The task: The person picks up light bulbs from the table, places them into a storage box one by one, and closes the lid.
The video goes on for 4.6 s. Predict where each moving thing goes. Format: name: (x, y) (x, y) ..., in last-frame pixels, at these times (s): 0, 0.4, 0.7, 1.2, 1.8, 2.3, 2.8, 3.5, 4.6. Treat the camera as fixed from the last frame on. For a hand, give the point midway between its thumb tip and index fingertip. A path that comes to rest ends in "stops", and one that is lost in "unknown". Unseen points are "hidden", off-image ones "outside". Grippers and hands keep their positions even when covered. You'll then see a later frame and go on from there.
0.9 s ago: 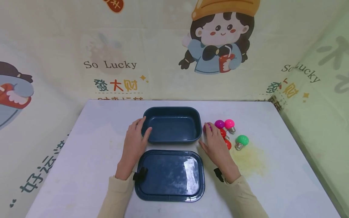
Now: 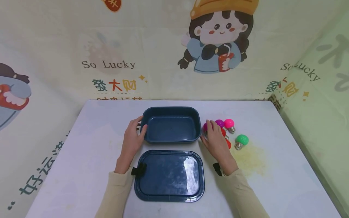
right hand: (204, 130) (205, 129) (205, 129) (205, 130) (206, 129) (206, 128) (206, 128) (206, 126) (207, 122)

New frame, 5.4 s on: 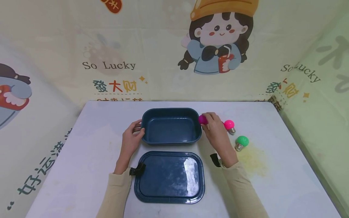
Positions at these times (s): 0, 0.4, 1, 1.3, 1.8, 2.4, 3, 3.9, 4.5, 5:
purple light bulb: (203, 120) (200, 119) (196, 119) (195, 120) (192, 121) (190, 122) (189, 124) (187, 125) stops
right hand: (202, 122) (199, 121) (196, 121) (194, 122) (192, 124) (190, 125) (188, 126) (186, 127) stops

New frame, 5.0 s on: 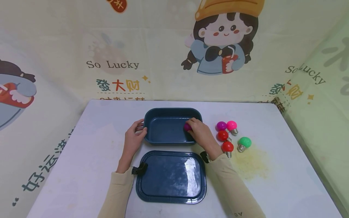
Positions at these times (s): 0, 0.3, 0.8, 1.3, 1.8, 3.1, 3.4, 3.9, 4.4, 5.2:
right hand: (187, 129) (187, 129) (187, 128) (189, 128) (193, 127) (207, 130) (210, 131) (216, 134) (219, 136) (222, 137)

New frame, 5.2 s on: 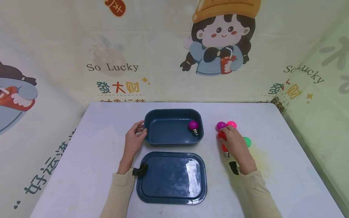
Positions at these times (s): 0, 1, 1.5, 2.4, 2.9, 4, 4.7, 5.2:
red light bulb: (222, 135) (220, 131) (218, 129) (209, 126) (204, 126) (197, 123) (192, 125) (189, 127)
right hand: (222, 138) (220, 134) (217, 131) (209, 128) (204, 127) (196, 125) (191, 127) (188, 128)

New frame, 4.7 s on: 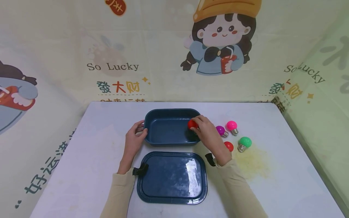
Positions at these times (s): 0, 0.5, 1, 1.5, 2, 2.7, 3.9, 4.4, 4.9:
red light bulb: (193, 125) (189, 127) (187, 128) stops
right hand: (191, 126) (188, 128) (186, 130) (184, 130) (182, 130) (183, 131) (194, 129) (202, 128) (209, 127)

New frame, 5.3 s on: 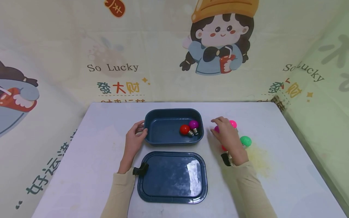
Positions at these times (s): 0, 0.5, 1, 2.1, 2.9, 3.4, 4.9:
purple light bulb: (217, 129) (217, 129) (218, 130) (217, 127) (211, 124) (207, 123) (191, 123)
right hand: (213, 127) (215, 129) (218, 132) (217, 129) (211, 126) (207, 124) (191, 126)

